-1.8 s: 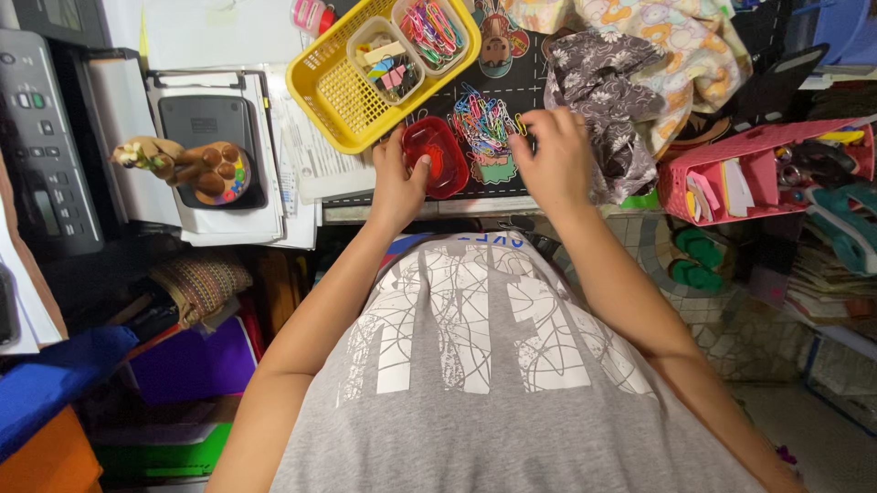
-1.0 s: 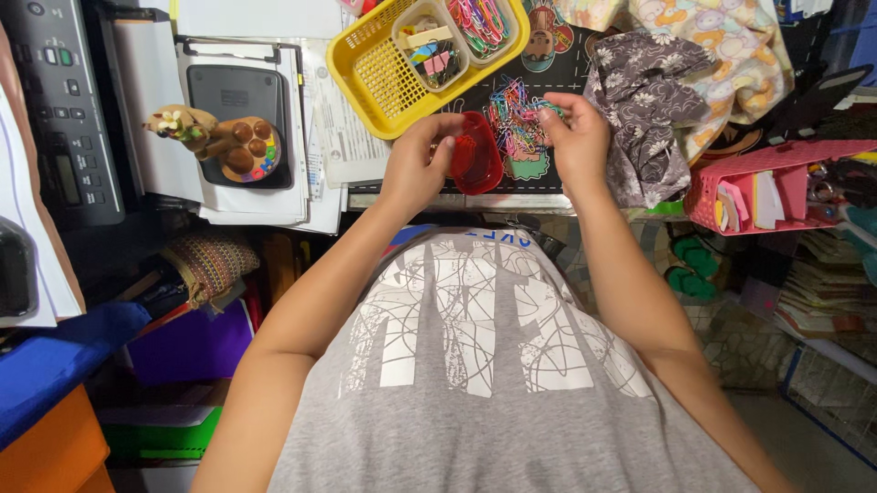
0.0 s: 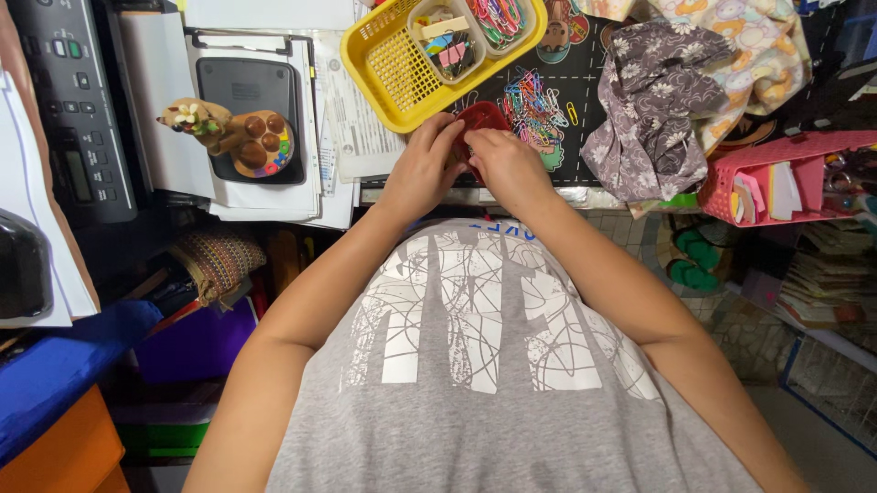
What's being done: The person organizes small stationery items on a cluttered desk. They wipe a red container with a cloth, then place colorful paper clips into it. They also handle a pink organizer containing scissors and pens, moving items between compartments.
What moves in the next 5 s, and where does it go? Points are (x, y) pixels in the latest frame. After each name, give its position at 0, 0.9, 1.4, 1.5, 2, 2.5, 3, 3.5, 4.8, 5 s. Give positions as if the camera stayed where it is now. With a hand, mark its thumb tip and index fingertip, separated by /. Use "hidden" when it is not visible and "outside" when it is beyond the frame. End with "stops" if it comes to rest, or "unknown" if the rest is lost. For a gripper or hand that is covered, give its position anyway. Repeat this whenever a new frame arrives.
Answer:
small red plastic container: (480, 134) (487, 140) (486, 138) (489, 138) (480, 135) (484, 147) (476, 147) (481, 137) (485, 140) (496, 141)
pile of colorful paper clips: (533, 111) (525, 92) (537, 107) (531, 107) (538, 110) (521, 97) (523, 106) (493, 138) (491, 147) (491, 147)
left hand: (463, 169)/(461, 121) (460, 165)/(452, 148) (458, 161)/(451, 147) (459, 161)/(452, 146) (462, 161)/(453, 145) (456, 170)/(450, 154) (449, 167)/(442, 155) (464, 162)/(456, 148) (470, 169)/(479, 143) (477, 176)/(482, 138)
right hand: (474, 162)/(468, 139) (525, 106)/(529, 75) (549, 101)/(554, 89) (536, 114)/(539, 98) (482, 159)/(478, 141) (508, 127)/(521, 70) (531, 102)/(523, 96) (500, 144)/(491, 135) (500, 148)/(511, 145) (546, 130)/(545, 113)

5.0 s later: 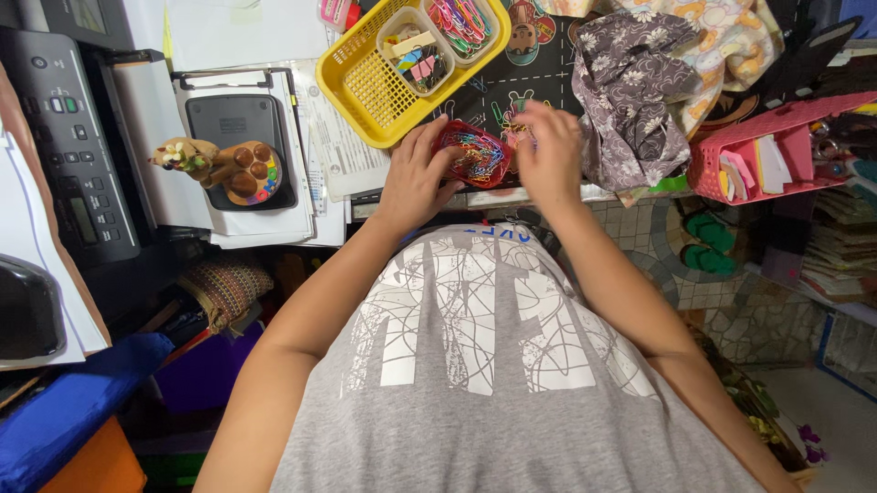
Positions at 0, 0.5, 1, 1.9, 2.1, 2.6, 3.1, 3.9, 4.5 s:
small red plastic container: (474, 153) (469, 152) (466, 153) (453, 167) (450, 170) (449, 167) stops
left hand: (460, 189)/(459, 152) (452, 180)/(447, 151) (450, 182)/(444, 152) (434, 196)/(432, 158) (426, 197)/(428, 159) (430, 195)/(427, 157) (434, 193)/(429, 153) (436, 190)/(434, 145) (435, 191)/(432, 145)
right hand: (523, 137)/(520, 121) (511, 143)/(506, 117) (504, 136)/(499, 122) (486, 107)/(484, 82) (474, 114)/(466, 101) (478, 137)/(480, 132) (490, 136)/(493, 132) (500, 160)/(502, 118) (491, 133)/(488, 127)

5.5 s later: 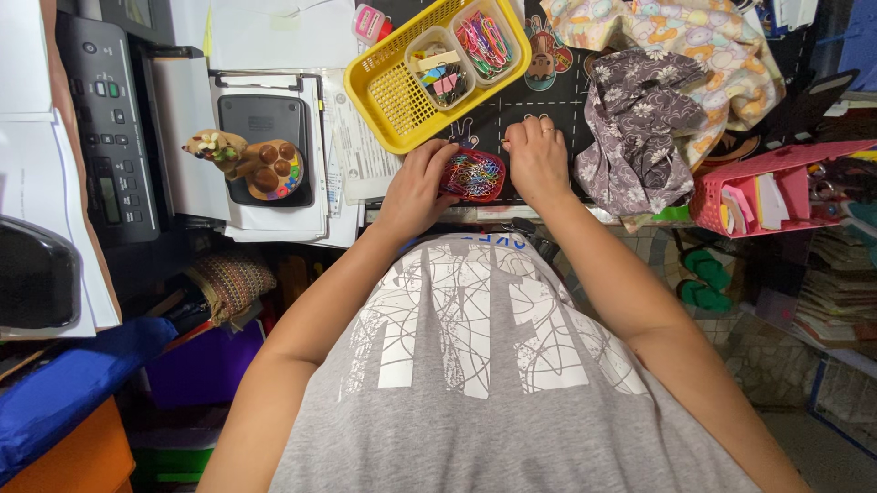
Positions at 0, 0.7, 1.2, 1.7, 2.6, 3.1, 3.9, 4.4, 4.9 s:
small red plastic container: (473, 175) (478, 170) (478, 171) (478, 173) (456, 173) (437, 173) (440, 179) (458, 174) (411, 100)
pile of colorful paper clips: (476, 177) (476, 177) (476, 177) (476, 177) (476, 177) hidden hidden (454, 178) (414, 105)
left hand: (454, 203)/(454, 146) (460, 201)/(459, 142) (459, 201)/(460, 144) (459, 202)/(459, 145) (451, 205)/(440, 139) (448, 206)/(431, 140) (450, 209)/(433, 143) (445, 204)/(430, 138) (393, 132)/(365, 58)
right hand: (505, 144)/(512, 137) (528, 160)/(531, 146) (516, 164)/(512, 143) (523, 157)/(532, 149) (464, 183)/(461, 179) (447, 181)/(439, 166) (440, 181)/(441, 172) (474, 189)/(477, 169) (429, 152)/(440, 122)

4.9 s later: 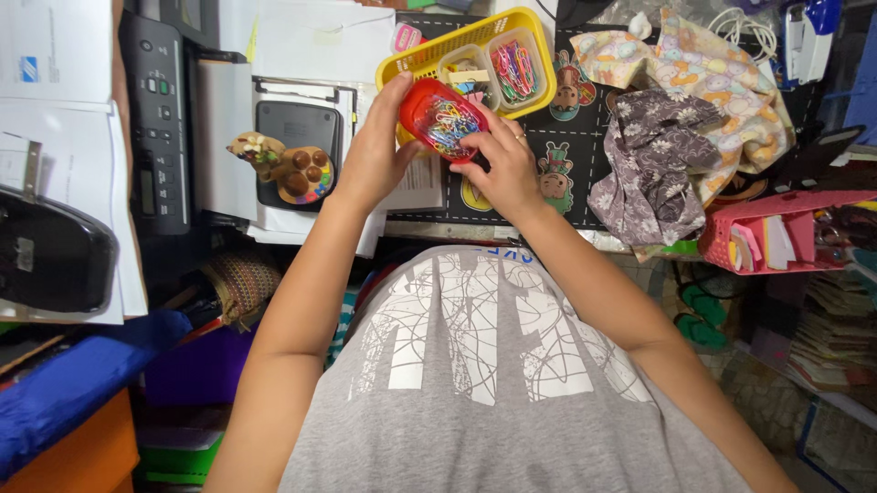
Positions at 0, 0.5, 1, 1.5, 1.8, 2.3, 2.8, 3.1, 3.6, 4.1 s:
small red plastic container: (443, 120) (423, 94) (412, 83) (384, 61) outside outside outside outside outside outside
pile of colorful paper clips: (449, 126) (425, 98) (413, 87) (385, 68) outside outside outside outside outside outside
yellow plastic basket: (467, 77) (467, 77) (467, 77) (442, 52) outside outside outside outside outside outside
left hand: (422, 148)/(407, 79) (393, 103)/(398, 85) (403, 119)/(378, 64) (376, 119)/(362, 102) (226, 13)/outside outside outside outside outside outside
right hand: (454, 170)/(467, 143) (436, 145)/(447, 130) (485, 96)/(496, 74) (515, 60)/(522, 55) outside outside outside outside outside outside

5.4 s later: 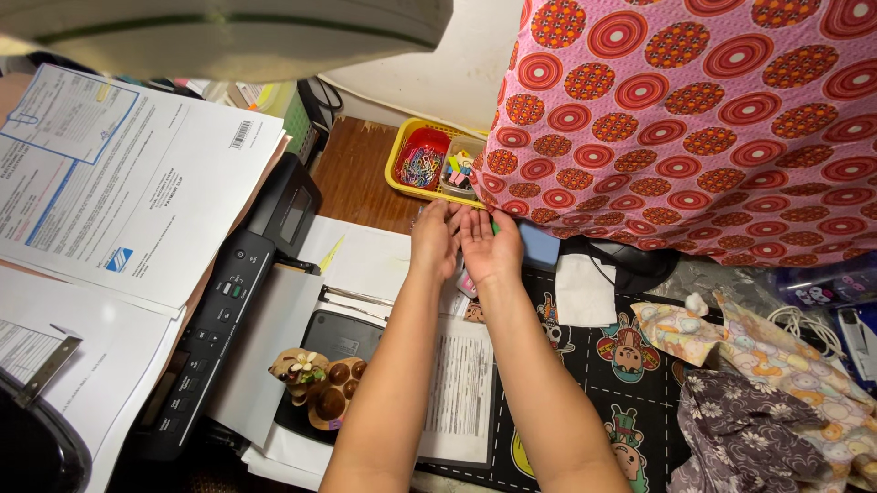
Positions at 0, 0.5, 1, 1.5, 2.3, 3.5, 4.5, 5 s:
yellow plastic basket: (456, 167) (450, 187) (450, 187) (450, 187) (450, 187) (450, 187) hidden hidden
black-handled scissors: hidden hidden hidden hidden outside outside (633, 443) (652, 442)
left hand: (441, 202)/(450, 197) (427, 210)/(425, 201) (502, 336)/(508, 322) outside/(723, 490) outside outside outside outside
right hand: (497, 212)/(489, 209) (490, 237)/(492, 218) (597, 396)/(595, 382) outside outside outside outside outside

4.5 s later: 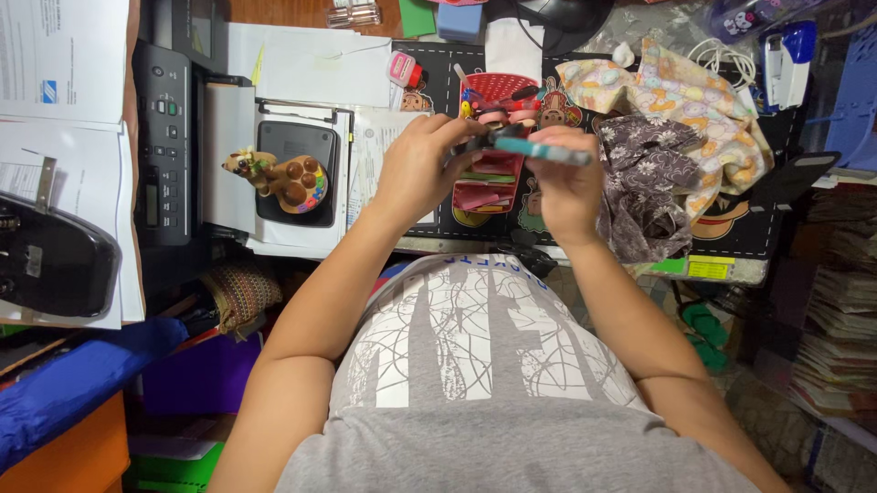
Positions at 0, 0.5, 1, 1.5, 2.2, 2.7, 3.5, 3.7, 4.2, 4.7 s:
teal-handled scissors: (534, 149) (657, 104) (558, 136) (617, 141) stops
black-handled scissors: (488, 137) (490, 120) (472, 102) (559, 118) (561, 157) (557, 171) stops
pink-handled scissors: (507, 118) (507, 118) (507, 118) (526, 115) (565, 110) (588, 123) (586, 141) (603, 135) stops
blue box cutter: hidden hidden hidden hidden hidden hidden (531, 105) (552, 138) (586, 147) (582, 143)
left hand: (478, 159)/(479, 131) (482, 129)/(484, 116) (442, 70)/(453, 77) (543, 110)/(532, 78) (538, 111)/(535, 94) (510, 115)/(508, 84) (527, 103)/(519, 95) (545, 102)/(540, 93) (504, 160)/(503, 117) (467, 149)/(456, 117)
right hand: (525, 161)/(549, 142) (676, 101)/(690, 94) (555, 132)/(561, 113) (575, 158)/(569, 143) (571, 166)/(578, 143) (576, 154)/(570, 154) (571, 160)/(584, 132) (550, 158)/(570, 118) (586, 167)/(593, 149) (584, 166)/(596, 145)

